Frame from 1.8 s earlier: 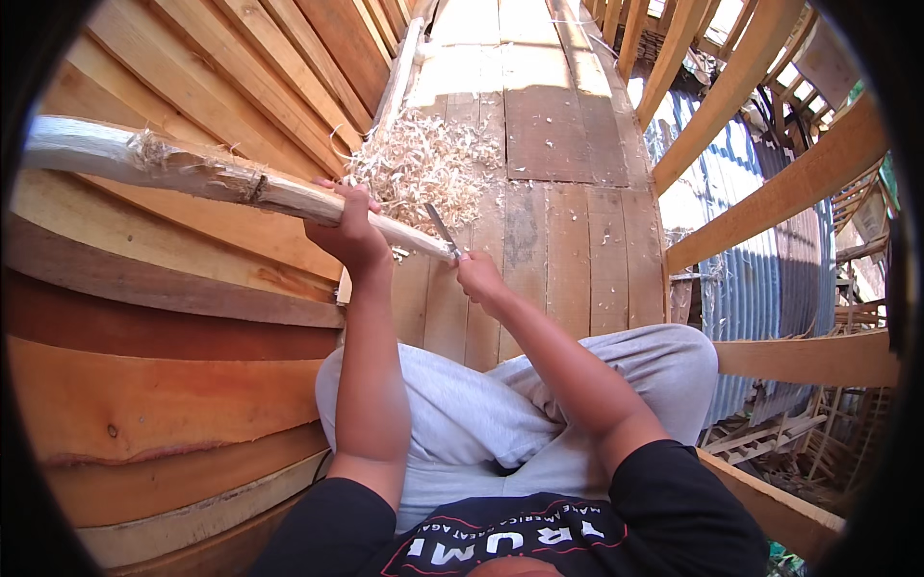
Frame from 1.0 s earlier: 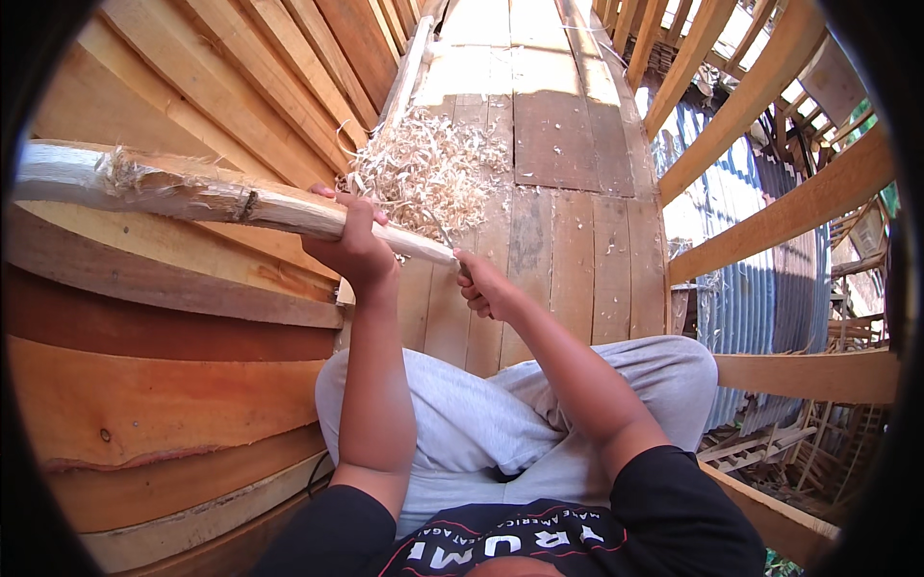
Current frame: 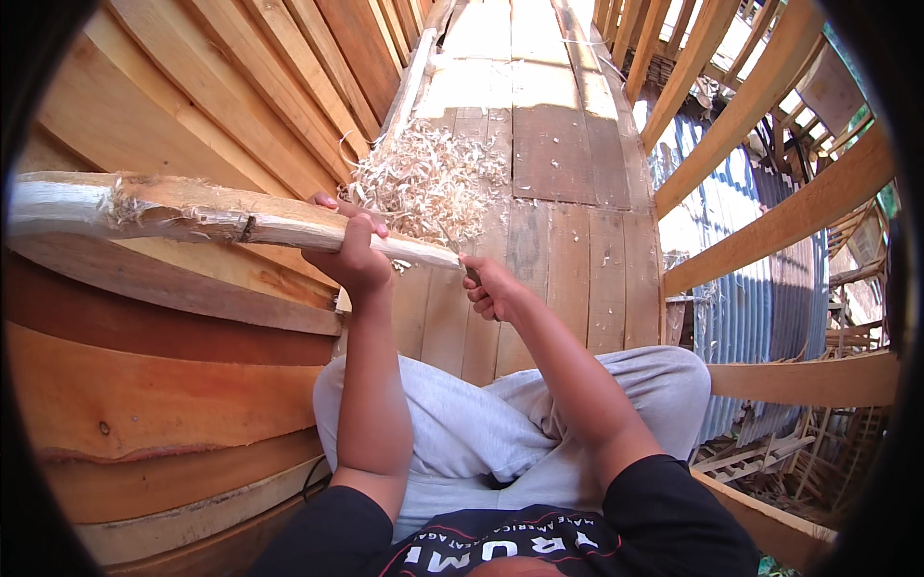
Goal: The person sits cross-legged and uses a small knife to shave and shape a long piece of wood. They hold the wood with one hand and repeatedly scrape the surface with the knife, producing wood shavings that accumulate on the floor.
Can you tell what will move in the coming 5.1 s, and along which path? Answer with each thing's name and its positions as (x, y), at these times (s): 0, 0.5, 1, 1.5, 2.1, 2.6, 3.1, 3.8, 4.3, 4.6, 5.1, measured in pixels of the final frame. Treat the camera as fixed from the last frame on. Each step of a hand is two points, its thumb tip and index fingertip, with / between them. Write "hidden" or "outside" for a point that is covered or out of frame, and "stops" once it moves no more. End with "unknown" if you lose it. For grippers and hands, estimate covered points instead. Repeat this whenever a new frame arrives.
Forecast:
long pale wooden stick: (245, 218) (239, 225) (233, 244) (226, 227) (227, 203) (227, 203) (226, 206) (259, 183) (285, 175) (317, 173) (294, 177)
small knife: (465, 264) (451, 248) (468, 236) (549, 228) (497, 232) (501, 291) (516, 287) (577, 241) (591, 270) (538, 253) (534, 243)
left hand: (359, 217)/(335, 201) (353, 220)/(326, 204) (349, 223)/(318, 206) (336, 224)/(309, 202) (334, 222)/(314, 198) (334, 221)/(312, 196) (330, 223)/(308, 198) (350, 220)/(334, 195) (389, 227)/(372, 199) (420, 231)/(400, 201) (409, 228)/(387, 200)
right hand: (462, 254)/(478, 282) (459, 247)/(468, 286) (475, 238)/(490, 269) (547, 229)/(531, 253) (516, 243)/(516, 237) (531, 291)/(519, 277) (546, 278)/(537, 265) (553, 263)/(574, 255) (550, 275)/(578, 273) (518, 277)/(542, 253) (513, 267)/(532, 246)

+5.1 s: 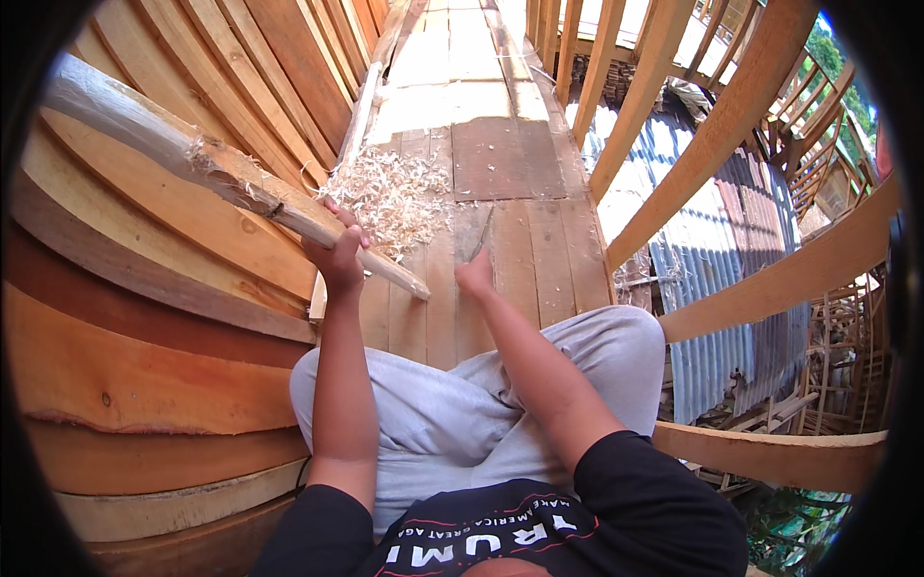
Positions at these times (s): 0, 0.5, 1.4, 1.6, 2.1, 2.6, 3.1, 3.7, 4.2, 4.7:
long pale wooden stick: (263, 193) (267, 188) (264, 193) (272, 186) (266, 185) (268, 180) (259, 192) (261, 185) (269, 172) (261, 173)
small knife: (481, 241) (505, 236) (490, 224) (517, 206) (487, 207) (472, 222) (460, 238) (465, 229) (474, 202) (457, 241)
left hand: (355, 226)/(336, 206) (357, 223)/(340, 202) (350, 226)/(334, 204) (361, 219)/(342, 198) (350, 219)/(333, 199) (354, 217)/(336, 196) (342, 222)/(327, 203) (344, 220)/(330, 202) (346, 213)/(335, 195) (345, 210)/(330, 188)
right hand: (463, 265)/(480, 245) (482, 257)/(507, 244) (484, 242)/(495, 221) (507, 225)/(521, 206) (485, 220)/(493, 203) (477, 237)/(481, 214) (457, 253)/(462, 235) (487, 232)/(487, 225) (497, 199)/(494, 192) (477, 223)/(470, 218)

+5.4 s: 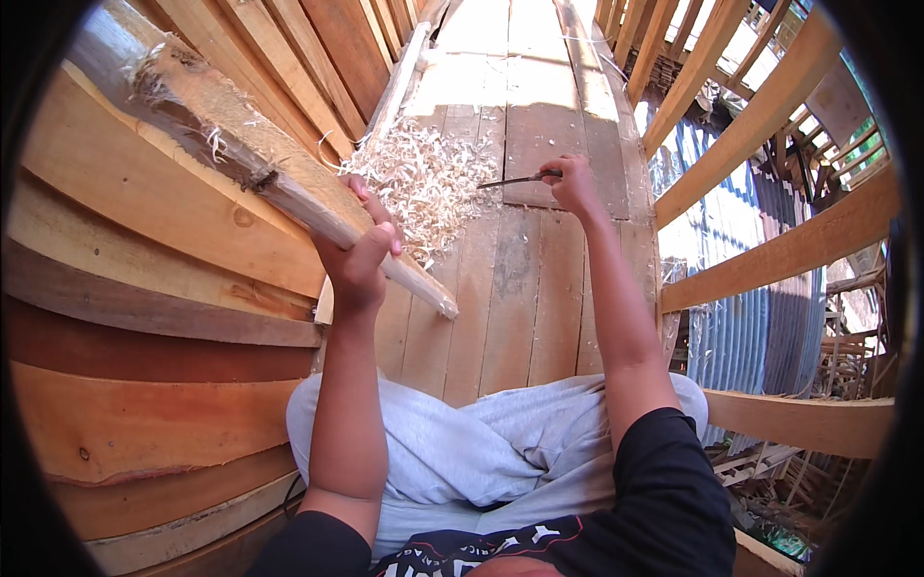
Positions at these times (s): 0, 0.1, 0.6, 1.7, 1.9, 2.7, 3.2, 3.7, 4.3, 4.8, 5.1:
long pale wooden stick: (267, 162) (263, 165) (262, 164) (211, 207) (211, 212) (180, 220) (169, 232) (158, 244) stops
small knife: (521, 179) (520, 177) (474, 218) (461, 237) (460, 215) (446, 244) (445, 265) (439, 261) (447, 259) (425, 261) (422, 249)
pile of curly wood shavings: (423, 185) (418, 187) (419, 185) (405, 194) (405, 191) (401, 191) (398, 194) (399, 192) stops
left hand: (385, 229)/(364, 189) (384, 229)/(363, 191) (382, 228)/(360, 190) (325, 249)/(305, 215) (322, 249)/(302, 214) (287, 251)/(265, 218) (270, 249)/(251, 223) (258, 256)/(236, 228) stops
right hand: (546, 178)/(541, 169) (549, 179)/(543, 169) (498, 211)/(491, 204) (489, 220)/(479, 215) (487, 210)/(480, 203) (475, 230)/(469, 224) (471, 253)/(465, 245) (465, 252)/(459, 243) (476, 249)/(468, 240) (452, 256)/(446, 249) (448, 254)/(448, 246)

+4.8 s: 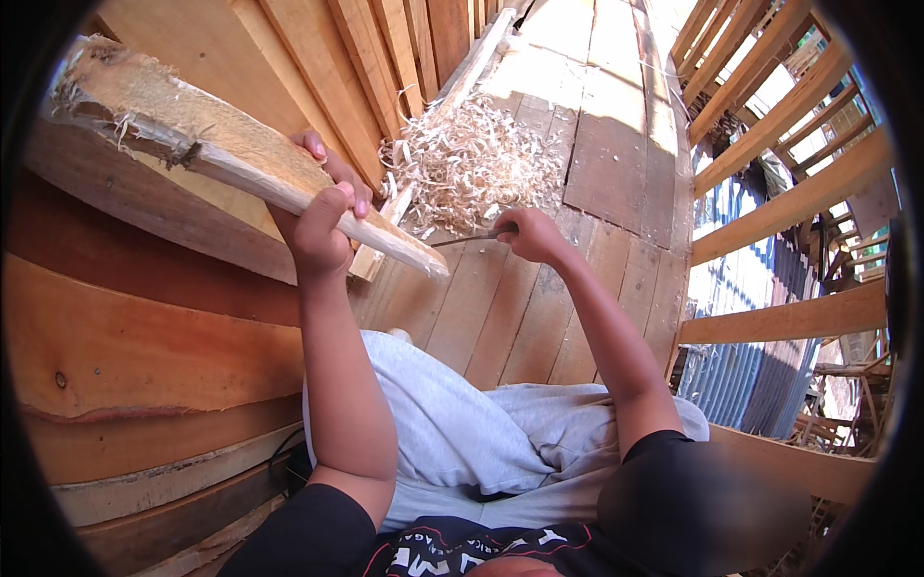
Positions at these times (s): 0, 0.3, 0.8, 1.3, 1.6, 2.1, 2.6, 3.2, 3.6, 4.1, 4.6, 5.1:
long pale wooden stick: (217, 141) (221, 138) (270, 108) (268, 134) (281, 184) (283, 221) (295, 218) (315, 204) (321, 188) (262, 163) (288, 144) (322, 147)
small knife: (475, 238) (475, 226) (530, 230) (544, 252) (539, 258) (548, 240) (547, 230) (542, 235) (546, 255) (590, 259) (572, 202) (531, 236)
pile of curly wood shavings: (469, 166) (472, 162) (478, 161) (487, 158) stops
left hand: (343, 188)/(323, 150) (350, 185)/(329, 145) (395, 178)/(376, 139) (430, 202)/(405, 163) (452, 215)/(417, 182) (454, 208)/(408, 176) (457, 209)/(415, 178) (474, 215)/(440, 184) (473, 209)/(441, 183) (422, 210)/(388, 178) (437, 216)/(409, 175) (458, 222)/(435, 180)
right hand: (503, 240)/(499, 232) (501, 237)/(501, 229) (553, 241)/(565, 253) (549, 294)/(553, 285) (540, 277)/(531, 284) (548, 254)/(531, 273) (538, 243)/(530, 275) (537, 249)/(538, 286) (548, 244)/(550, 285) (593, 250)/(574, 279) (564, 231)/(565, 232) (534, 256)/(533, 254)

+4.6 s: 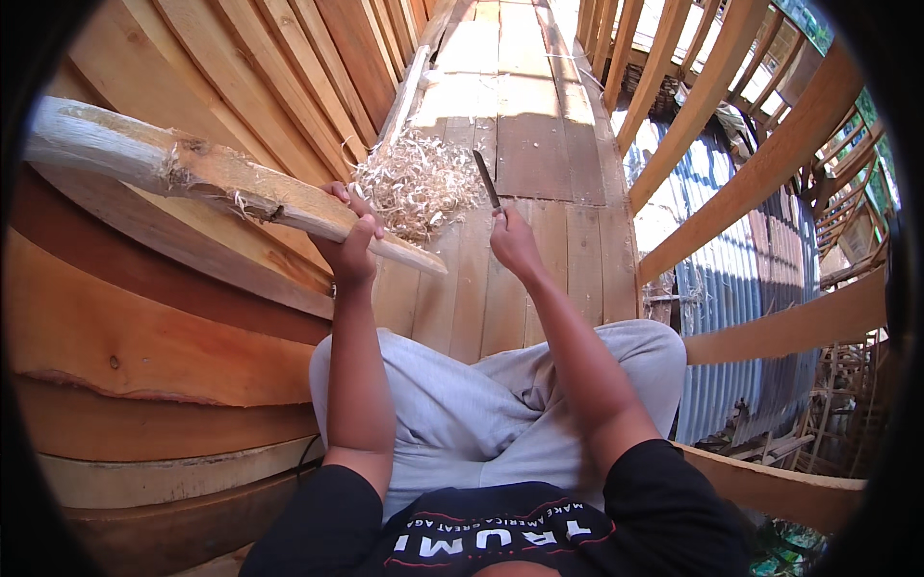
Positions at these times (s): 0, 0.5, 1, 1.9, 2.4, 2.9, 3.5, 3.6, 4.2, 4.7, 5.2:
long pale wooden stick: (263, 193) (285, 192) (293, 172) (284, 151) (281, 163) (283, 157) (287, 147) (285, 147) (288, 144) (289, 149) (262, 172)
small knife: (491, 190) (470, 230) (449, 267) (421, 242) (426, 236) (436, 238) (438, 239) (438, 240) (426, 232) (420, 227) (406, 243)
left hand: (366, 217)/(342, 196) (384, 220)/(362, 196) (391, 218)/(381, 186) (371, 207)/(354, 154) (344, 174)/(346, 170) (369, 177)/(369, 172) (366, 177)/(380, 179) (363, 176)/(379, 178) (358, 168)/(369, 172) (363, 171)/(371, 171) (315, 178)/(331, 181)
right hand: (491, 216)/(495, 217) (476, 244)/(478, 245) (458, 268)/(462, 284) (432, 255)/(436, 269) (442, 257)/(446, 273) (451, 256)/(455, 282) (451, 255)/(454, 282) (451, 255)/(454, 280) (443, 253)/(446, 269) (437, 247)/(444, 264) (422, 259)/(431, 271)

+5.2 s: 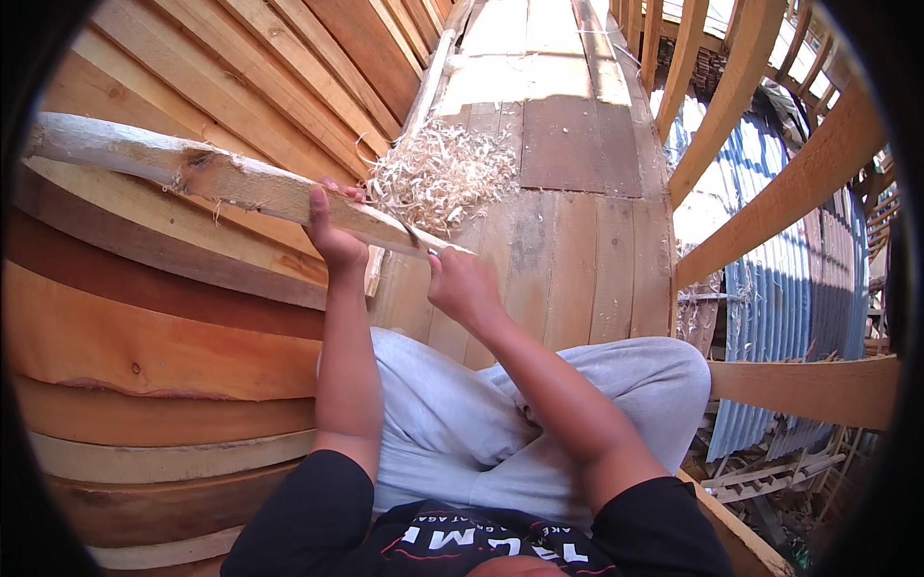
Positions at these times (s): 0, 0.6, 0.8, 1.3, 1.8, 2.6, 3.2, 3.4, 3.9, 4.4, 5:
long pale wooden stick: (260, 188) (277, 183) (269, 181) (287, 172) (295, 156) (317, 139) (314, 146) (294, 163) (288, 173) (285, 170) (259, 193)
small knife: (420, 242) (423, 225) (425, 240) (433, 230) (442, 219) (447, 222) (479, 243) (444, 230) (449, 223) (455, 227) (438, 250)
left hand: (310, 189)/(332, 187) (333, 190)/(348, 184) (313, 185)/(328, 182) (366, 192)/(372, 188) (372, 183)/(378, 179) (394, 174)/(404, 176) (382, 185)/(390, 181) (377, 198)/(384, 191) (370, 201)/(373, 190) (359, 191)/(367, 184) (338, 200)/(347, 191)
right hand: (436, 259)/(448, 271) (443, 249)/(450, 266) (440, 258)/(450, 271) (457, 253)/(464, 266) (454, 245)/(461, 261) (459, 237)/(463, 256) (473, 251)/(480, 263) (458, 251)/(468, 264) (463, 251)/(470, 266) (463, 254)/(471, 270) (447, 260)/(460, 276)

